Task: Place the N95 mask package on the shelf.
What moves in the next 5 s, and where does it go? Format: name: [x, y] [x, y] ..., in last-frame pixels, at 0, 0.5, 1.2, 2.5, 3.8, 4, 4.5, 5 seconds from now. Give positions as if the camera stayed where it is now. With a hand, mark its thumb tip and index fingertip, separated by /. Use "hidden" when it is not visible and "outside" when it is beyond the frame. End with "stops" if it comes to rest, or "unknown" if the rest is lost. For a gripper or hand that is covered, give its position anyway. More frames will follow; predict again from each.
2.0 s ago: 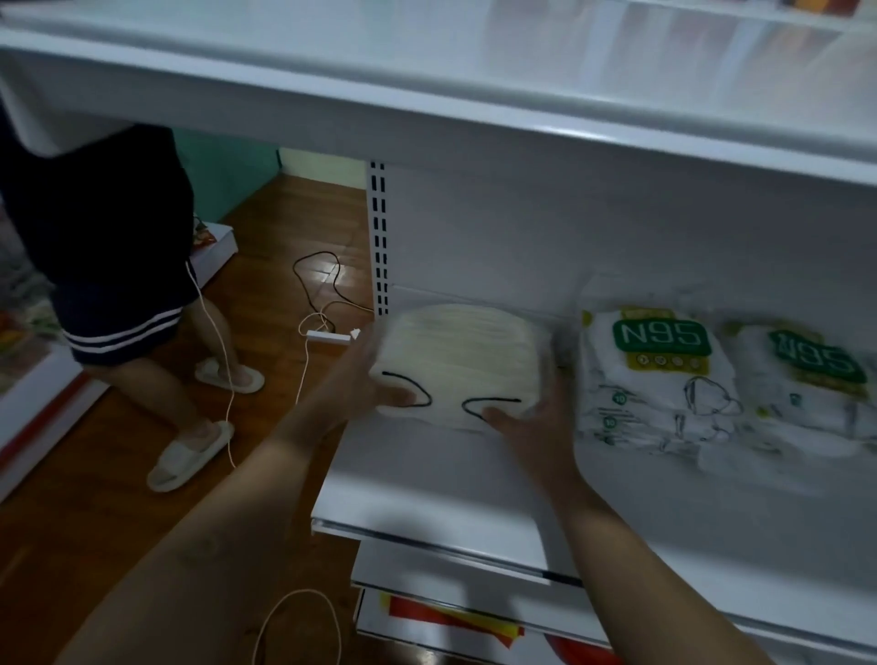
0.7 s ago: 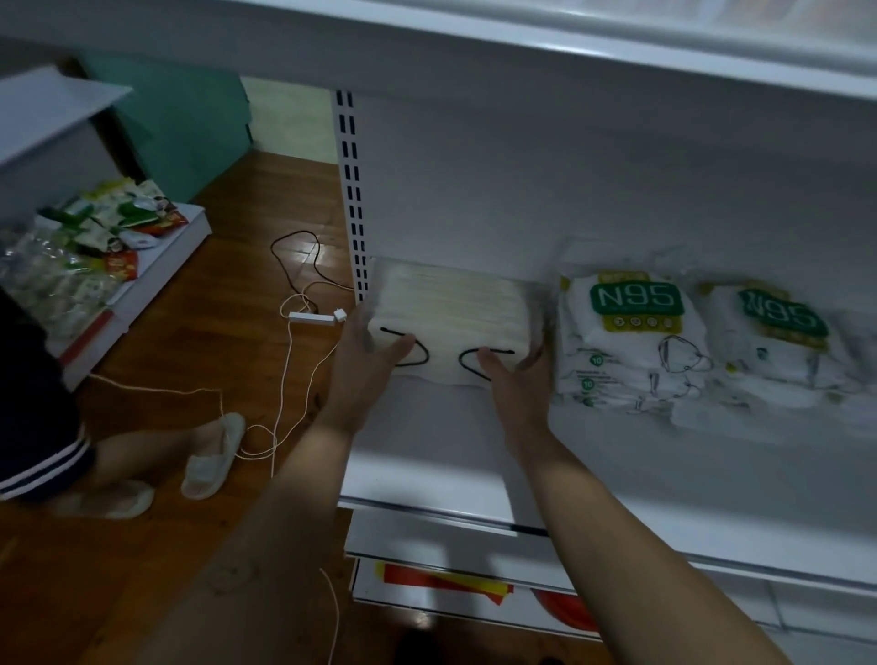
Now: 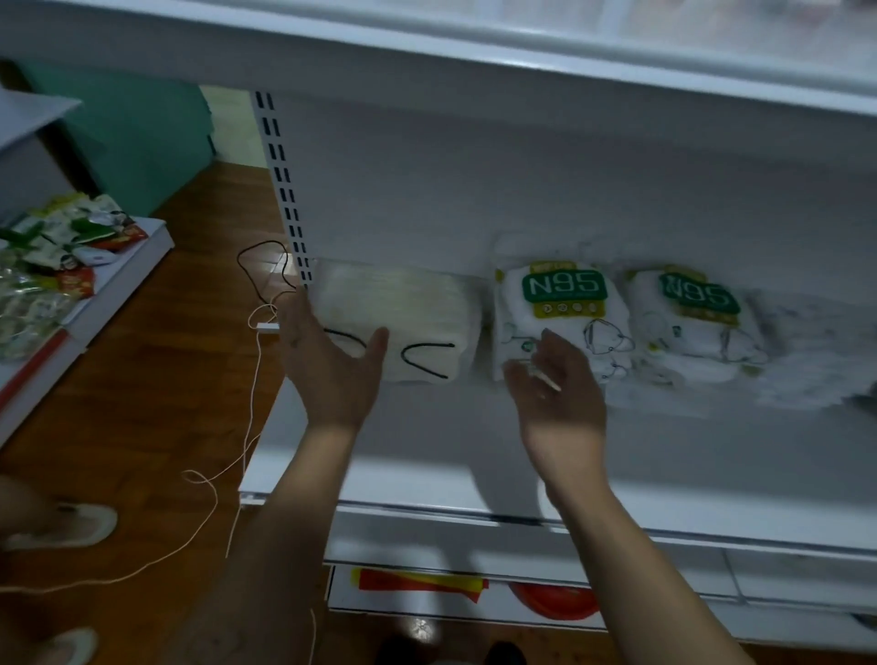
stack of N95 mask packets: [562, 313] [562, 313] [575, 331] [558, 371] [547, 363] [550, 364] [556, 362] [557, 364]
stack of N95 mask packets: [692, 326] [692, 326] [701, 334] [712, 390] [697, 376] [706, 380] [693, 376] [689, 377]
left hand: [385, 326]/[302, 290] [593, 318]/[519, 296] [658, 313]/[541, 309] [584, 433]/[561, 383] [552, 384]/[515, 348] [558, 389]/[508, 351] [573, 454]/[568, 398] [632, 474]/[601, 435]
right hand: [510, 360]/[540, 333] [717, 336]/[759, 307] [718, 338]/[697, 342] [718, 456]/[729, 410] [714, 396]/[725, 388] [714, 411]/[731, 391] [667, 454]/[685, 408] [707, 485]/[733, 436]

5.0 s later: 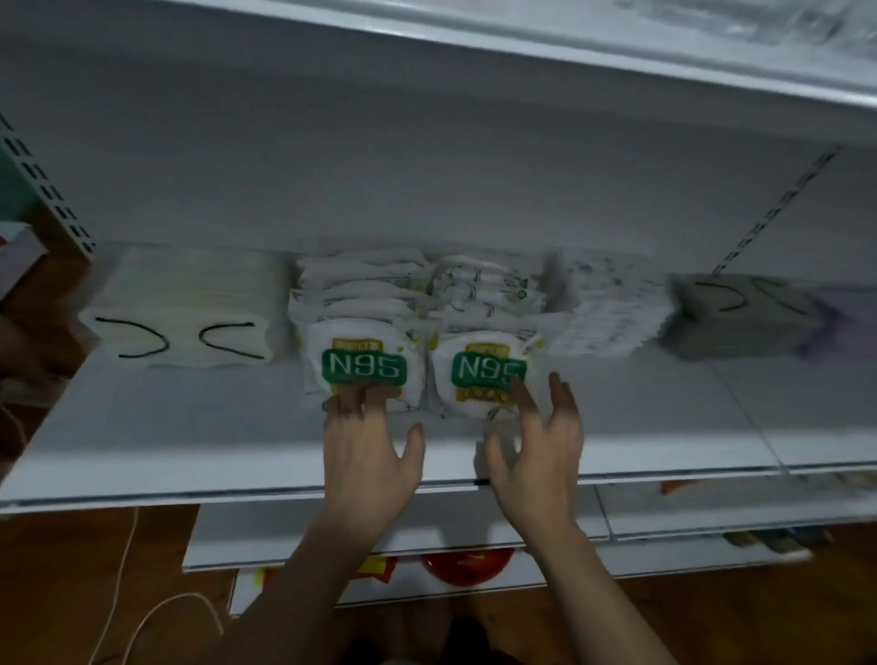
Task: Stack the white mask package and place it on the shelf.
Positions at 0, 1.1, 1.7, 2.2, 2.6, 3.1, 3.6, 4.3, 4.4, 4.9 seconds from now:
white patterned mask stack: [610, 302] [617, 303] [611, 303] [619, 304] [624, 306] [629, 325] [625, 350] [611, 318] [613, 316] [611, 324]
left hand: [415, 428]/[395, 394] [609, 278]/[611, 295] [628, 275]/[597, 301] [622, 290]/[624, 303] [624, 289]/[619, 301] [639, 333]/[583, 318] [622, 393]/[563, 337] [611, 357]/[578, 312] [609, 341]/[578, 302] [607, 269]/[554, 292]
right hand: [493, 430]/[517, 382] [670, 286]/[639, 309] [644, 279]/[618, 300] [647, 298]/[645, 306] [653, 301]/[653, 309] [667, 337]/[648, 318] [668, 403]/[662, 335] [631, 358]/[653, 320] [630, 359]/[661, 314] [634, 344]/[664, 307]

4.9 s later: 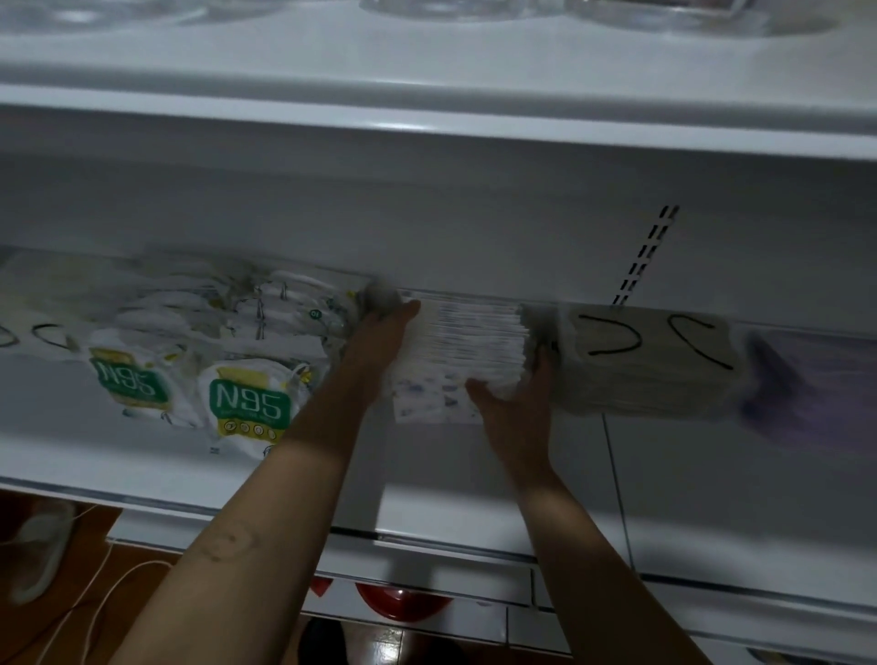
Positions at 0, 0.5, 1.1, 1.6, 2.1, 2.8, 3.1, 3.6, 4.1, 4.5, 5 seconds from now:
left hand: [423, 293]/[404, 315] [431, 297]/[421, 315] [407, 315]/[427, 324] [410, 314]/[430, 322] [406, 291]/[411, 307] [410, 297]/[399, 283] [443, 320]/[431, 276] [444, 327]/[434, 289] [442, 417]/[368, 366] [417, 407]/[393, 368] [416, 400]/[360, 344]
right hand: [467, 384]/[529, 343] [467, 398]/[521, 347] [530, 327]/[524, 330] [521, 314]/[501, 317] [522, 336]/[503, 336] [481, 383]/[531, 332] [483, 383]/[506, 323] [466, 329]/[490, 295] [484, 421]/[531, 374] [478, 410]/[528, 376] [480, 420]/[546, 379]

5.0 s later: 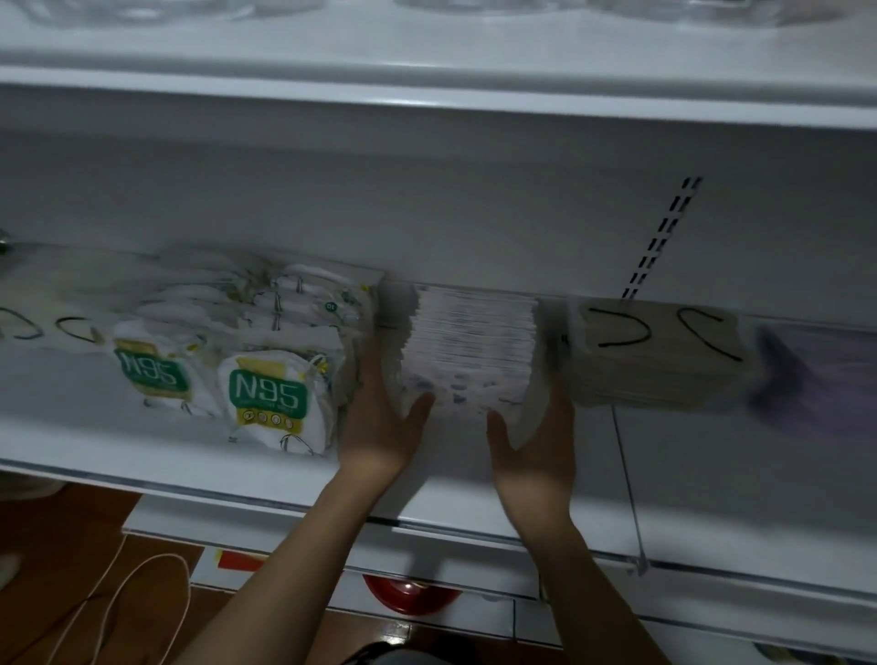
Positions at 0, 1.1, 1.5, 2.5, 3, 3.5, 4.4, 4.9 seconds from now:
grey-white mask stack with black ear loops: [658, 352] [658, 352] [658, 352] [662, 359] [678, 402] [669, 430] [641, 363] [637, 358]
left hand: [429, 390]/[374, 336] [596, 424]/[571, 364] [652, 356]/[588, 369] [646, 343]/[636, 352] [664, 420]/[617, 376] [647, 476]/[591, 370] [625, 409]/[550, 333] [605, 394]/[564, 342]
right hand: [492, 410]/[556, 369] [668, 423]/[696, 415] [760, 382]/[749, 391] [706, 350]/[697, 366] [729, 412]/[711, 391] [718, 485]/[738, 388] [684, 413]/[733, 358] [692, 405]/[727, 366]

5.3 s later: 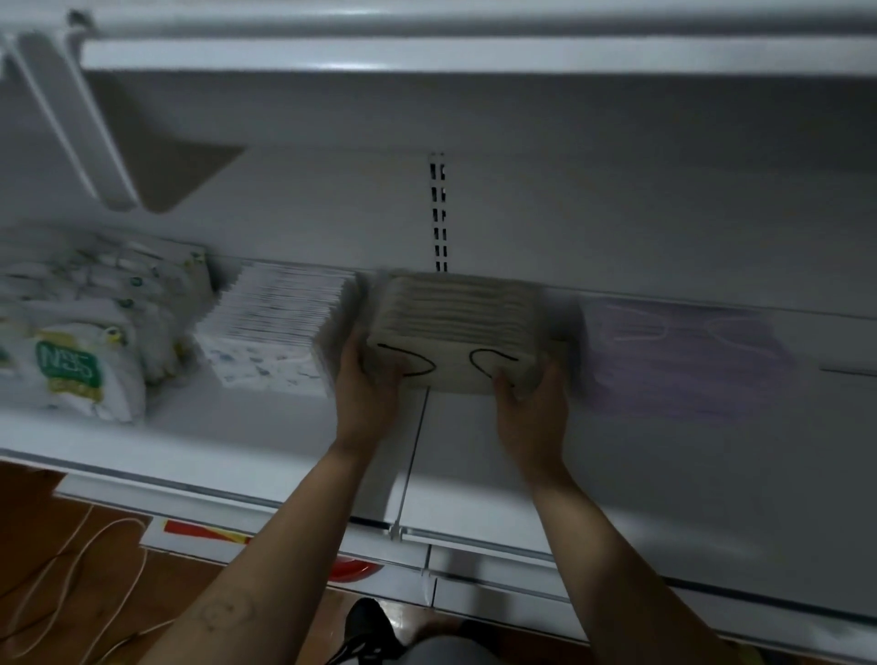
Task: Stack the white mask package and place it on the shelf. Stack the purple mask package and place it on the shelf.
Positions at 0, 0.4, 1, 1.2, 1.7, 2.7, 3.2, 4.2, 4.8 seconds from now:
grey-white mask stack with black ear loops: [455, 333] [455, 333] [452, 338] [449, 337] [454, 359] stops
left hand: [399, 358]/[372, 331] [398, 348]/[383, 340] [406, 380]/[369, 348] [402, 379]/[358, 338] [445, 424]/[448, 359] [661, 329]/[616, 316] [694, 335]/[679, 361] [689, 397]/[606, 325] [681, 411]/[594, 317]
right hand: [498, 372]/[542, 352] [504, 362]/[547, 347] [501, 379]/[556, 370] [504, 380]/[552, 364] [489, 435]/[532, 384] [788, 338]/[841, 330] [754, 361]/[773, 379] [759, 406]/[801, 330] [741, 429]/[835, 353]

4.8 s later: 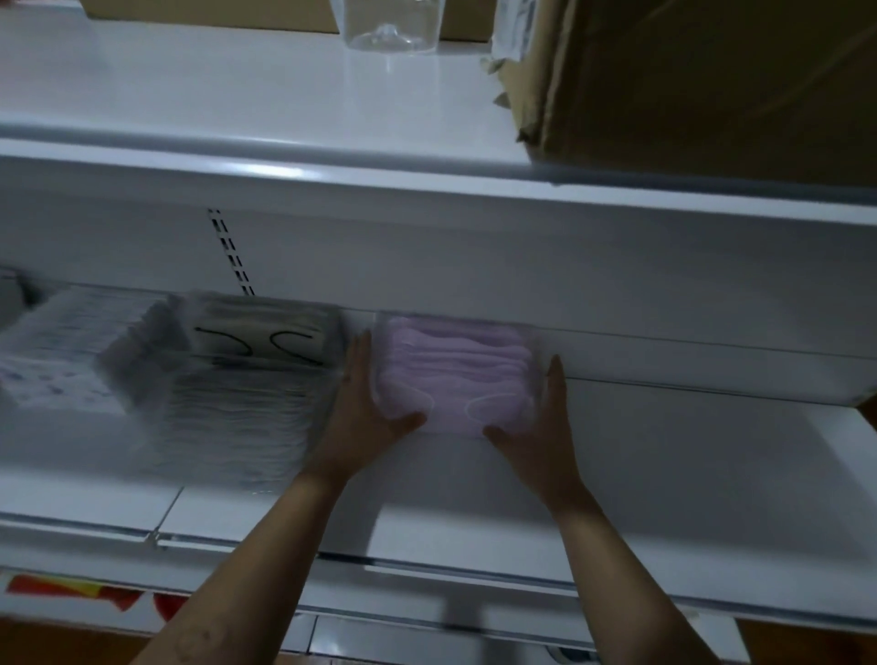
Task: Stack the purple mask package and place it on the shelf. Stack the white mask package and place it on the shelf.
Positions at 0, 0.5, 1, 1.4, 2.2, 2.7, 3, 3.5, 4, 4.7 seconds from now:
grey-white mask stack with black ear loops: [247, 384] [247, 384] [247, 384] [247, 384] [247, 384] [232, 347] [242, 342] [250, 346] [247, 353] [263, 401]
left hand: [426, 411]/[364, 332] [432, 417]/[427, 323] [422, 425]/[335, 345] [405, 422]/[345, 377] [135, 409]/[141, 418] [167, 382]/[157, 371] [193, 380]/[184, 370] [206, 392]/[185, 388] [206, 388]/[214, 377] [190, 450]/[224, 359]
right hand: [487, 427]/[554, 360] [477, 428]/[496, 348] [488, 433]/[563, 370] [483, 418]/[546, 370] [275, 446]/[306, 426] [228, 431]/[272, 362] [249, 380]/[238, 285] [250, 375]/[261, 311] [238, 394]/[251, 313] [193, 464]/[256, 390]

